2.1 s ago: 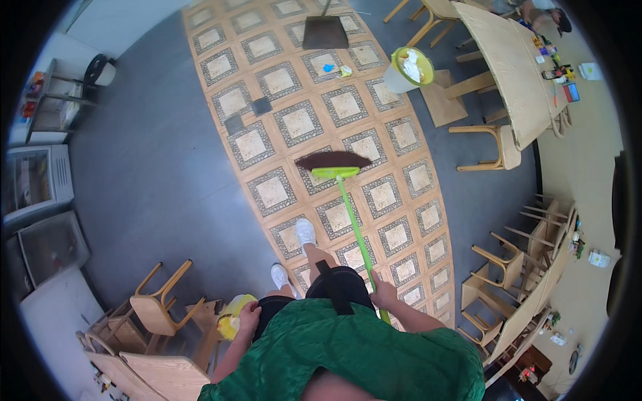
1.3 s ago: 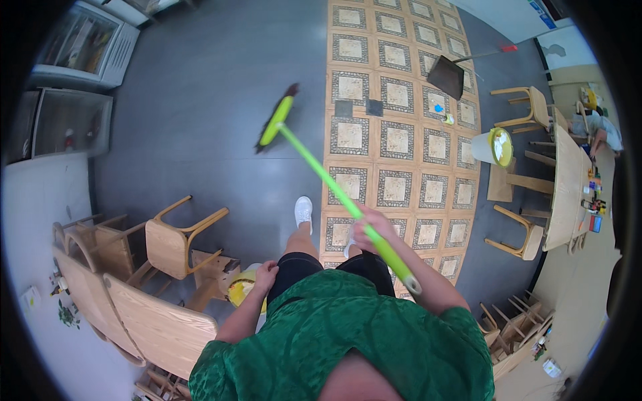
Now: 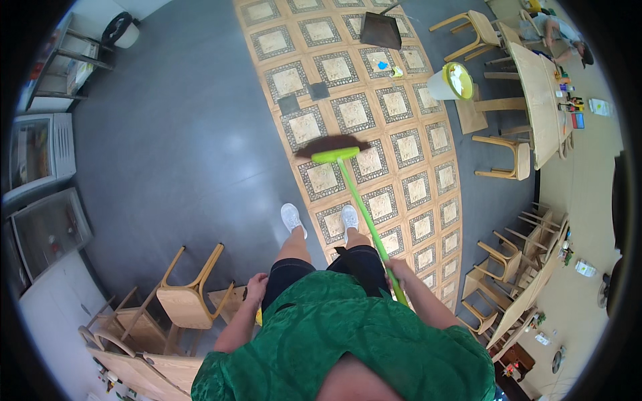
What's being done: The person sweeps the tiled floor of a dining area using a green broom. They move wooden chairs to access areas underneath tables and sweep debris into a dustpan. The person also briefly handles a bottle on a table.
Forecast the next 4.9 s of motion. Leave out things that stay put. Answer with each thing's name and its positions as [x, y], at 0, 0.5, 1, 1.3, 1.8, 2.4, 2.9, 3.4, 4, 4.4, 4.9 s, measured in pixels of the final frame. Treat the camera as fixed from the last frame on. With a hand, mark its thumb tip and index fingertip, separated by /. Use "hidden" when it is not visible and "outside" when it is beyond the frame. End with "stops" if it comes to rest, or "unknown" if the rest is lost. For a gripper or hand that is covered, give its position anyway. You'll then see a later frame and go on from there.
green broom: [356, 196] [388, 163] [361, 202] [376, 132] [399, 163] [411, 142] [409, 123] [379, 66] [220, 64] [379, 50] [364, 72]
left hand: [266, 279]/[266, 275] [252, 278]/[253, 273] [242, 277]/[243, 273] [228, 264]/[227, 258] [255, 271]/[255, 266] [298, 223]/[297, 220] [281, 222]/[281, 220] [209, 178]/[211, 176] [198, 206]/[200, 203] [203, 186]/[205, 185] [197, 25]/[197, 26]
right hand: [386, 261]/[383, 264] [402, 234]/[402, 225] [378, 270]/[380, 263] [378, 189]/[379, 183] [400, 219]/[399, 215] [417, 199]/[415, 197] [428, 189]/[426, 183] [381, 116]/[383, 113] [270, 71]/[270, 71] [433, 65]/[442, 71] [365, 121]/[361, 131]

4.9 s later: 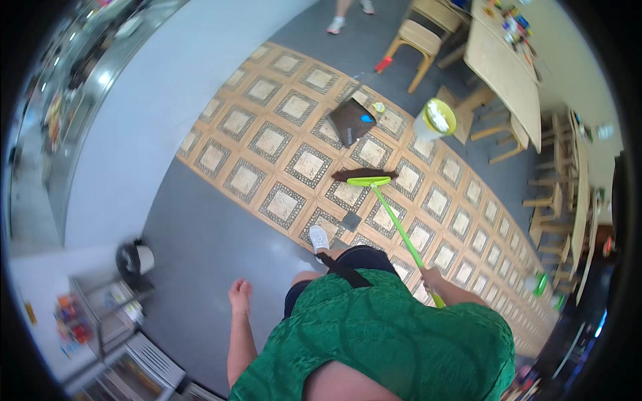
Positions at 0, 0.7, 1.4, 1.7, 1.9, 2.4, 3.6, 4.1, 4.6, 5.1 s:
green broom: [395, 223] [362, 236] [357, 240] [359, 240] [361, 236] [348, 231] [389, 109] [390, 148] [382, 104] [364, 220]
dark dustpan with long red-tipped handle: [352, 120] [352, 120] [348, 123] [339, 128] [326, 133] [285, 118] [253, 161] stops
blue scrap of litter: [366, 118] [366, 118] [366, 120] [349, 113] [316, 116] [276, 124] [260, 175] [257, 173] stops
crumpled yellow-green scrap: [378, 107] [378, 107] [378, 107] [378, 107] [378, 107] [378, 107] [371, 73] [348, 48] stops
left hand: [247, 283]/[246, 280] [340, 84]/[347, 79] [330, 79]/[329, 76] [266, 116]/[255, 115] [253, 166]/[244, 167] [228, 177]/[222, 180] [253, 185]/[254, 187] [258, 188]/[259, 193] [253, 189]/[251, 192] [232, 200]/[230, 201]
right hand: [422, 269]/[425, 279] [347, 307]/[341, 319] [336, 316]/[332, 327] [342, 316]/[340, 326] [343, 312]/[341, 323] [336, 297]/[337, 307] [409, 145]/[411, 155] [408, 186]/[410, 198] [399, 142]/[402, 154] [384, 282]/[389, 292]

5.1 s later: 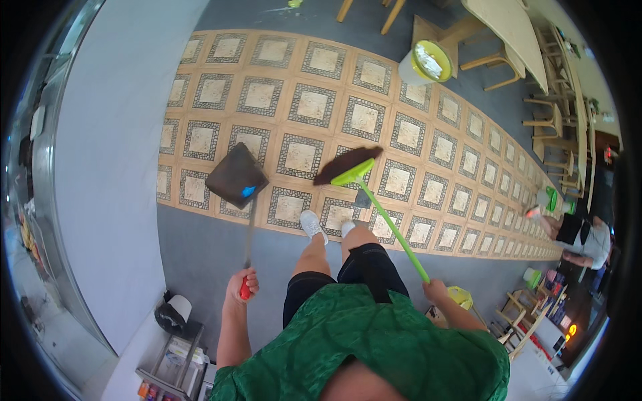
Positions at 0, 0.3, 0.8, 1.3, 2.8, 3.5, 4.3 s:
green broom: [386, 218] [328, 108] [395, 223] [407, 106] [375, 70] [400, 56] [337, 75]
dark dustpan with long red-tipped handle: [238, 176] [235, 194] [244, 212] [263, 160] [284, 124] [281, 118] [236, 185]
blue scrap of litter: [248, 190] [247, 208] [255, 226] [270, 179] [290, 141] [290, 133] [250, 193]
left hand: [250, 268]/[250, 272] [248, 289]/[249, 292] [246, 280]/[245, 284] [248, 238]/[247, 246] [263, 192]/[266, 196] [268, 196]/[275, 200] [271, 255]/[277, 258]
right hand: [422, 280]/[427, 285] [358, 152]/[363, 161] [395, 278]/[396, 290] [412, 161]/[415, 168] [380, 112]/[381, 118] [427, 99]/[430, 100] [374, 114]/[379, 113]

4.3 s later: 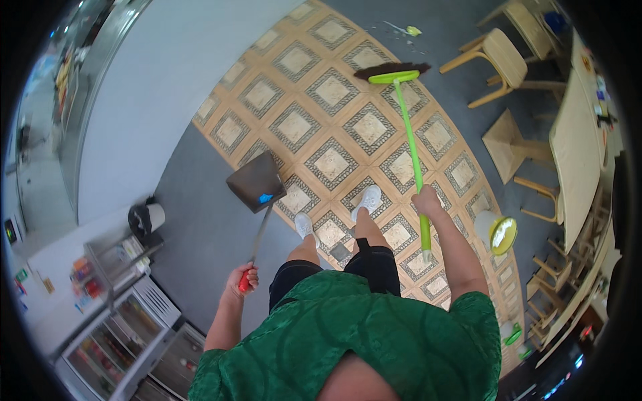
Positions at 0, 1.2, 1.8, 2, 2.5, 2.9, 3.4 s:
green broom: [411, 142] [372, 130] [191, 136] [219, 109] [303, 27] [314, 24] [393, 71]
dark dustpan with long red-tipped handle: [257, 182] [213, 269] [189, 203] [182, 177] [186, 151] [201, 125] [230, 76]
blue scrap of litter: [265, 198] [223, 279] [200, 210] [192, 183] [192, 160] [204, 137] [229, 89]
left hand: [251, 263]/[253, 269] [235, 317]/[236, 321] [204, 265]/[204, 268] [191, 246]/[193, 248] [179, 207]/[179, 211] [176, 184]/[175, 189] [187, 130]/[186, 134]
right hand: [417, 203]/[422, 203] [433, 159]/[425, 148] [227, 117]/[223, 120] [255, 87]/[252, 90] [345, 28]/[345, 27] [361, 38]/[357, 36] [411, 148]/[416, 132]

